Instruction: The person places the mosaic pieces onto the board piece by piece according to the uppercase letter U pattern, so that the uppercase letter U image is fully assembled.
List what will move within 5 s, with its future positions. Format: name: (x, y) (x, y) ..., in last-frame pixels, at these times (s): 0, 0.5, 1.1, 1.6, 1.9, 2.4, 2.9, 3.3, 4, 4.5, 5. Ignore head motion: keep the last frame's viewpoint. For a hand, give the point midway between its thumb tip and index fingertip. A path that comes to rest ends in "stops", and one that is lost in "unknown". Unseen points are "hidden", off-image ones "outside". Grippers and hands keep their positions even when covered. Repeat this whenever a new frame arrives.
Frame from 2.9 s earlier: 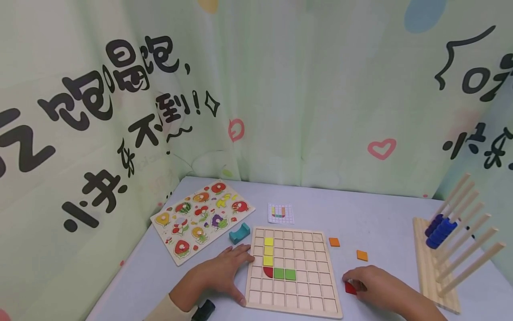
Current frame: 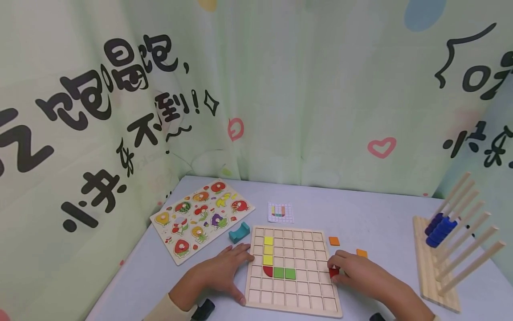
red quarter-circle tile: (333, 272) (322, 272) (310, 274) (304, 274) stops
right hand: (335, 274) (324, 273) (312, 275) (305, 275) (304, 274) (303, 274) (303, 274) (303, 274) (324, 274) (344, 273) (353, 274)

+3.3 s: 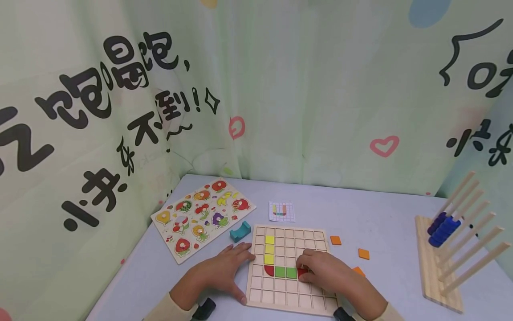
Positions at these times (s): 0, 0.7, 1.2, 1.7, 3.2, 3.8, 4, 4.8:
orange square tile: (358, 272) (358, 272) (358, 272) (358, 272) (352, 271) (343, 270) (339, 268) (325, 265)
right hand: (304, 273) (326, 274) (346, 272) (355, 274) (354, 271) (345, 269) (341, 268) (327, 265)

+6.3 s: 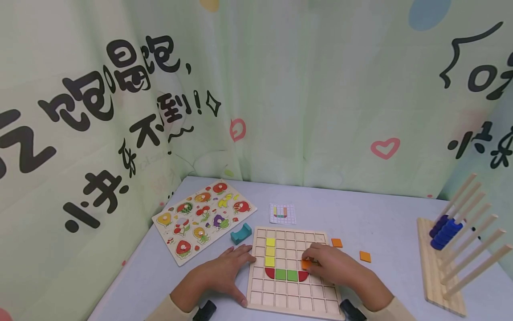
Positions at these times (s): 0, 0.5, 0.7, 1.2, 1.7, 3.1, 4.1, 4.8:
orange square tile: (365, 256) (365, 256) (365, 256) (365, 256) (365, 256) hidden (364, 256) (351, 252)
right hand: (310, 263) (307, 262) (307, 262) (306, 263) (306, 263) (350, 257) (367, 256) (354, 251)

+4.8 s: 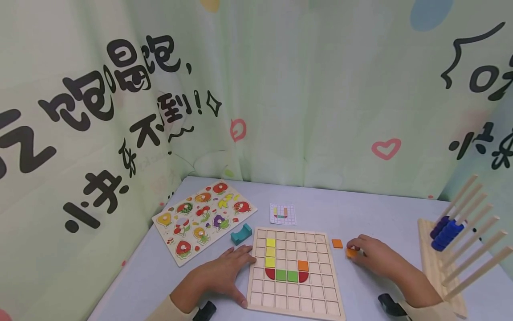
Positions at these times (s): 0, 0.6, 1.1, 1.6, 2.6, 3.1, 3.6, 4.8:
orange square tile: (351, 253) (329, 251) (315, 253) (307, 254) (302, 255) stops
right hand: (355, 252) (332, 250) (318, 252) (310, 252) (306, 252) (305, 252) (322, 243) (341, 243)

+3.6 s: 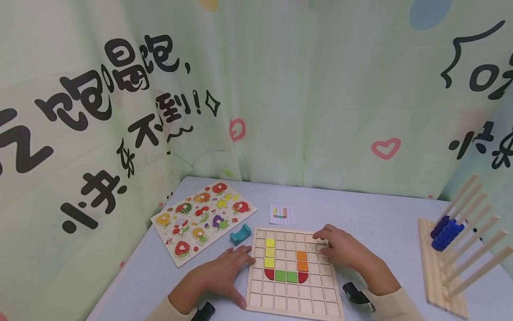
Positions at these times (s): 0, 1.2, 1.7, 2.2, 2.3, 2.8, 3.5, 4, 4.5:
orange square tile: hidden (337, 243) (334, 243) (332, 241) (329, 241) (313, 241) (303, 246) stops
right hand: (322, 244) (341, 244) (338, 242) (335, 240) (332, 240) (317, 240) (306, 244) stops

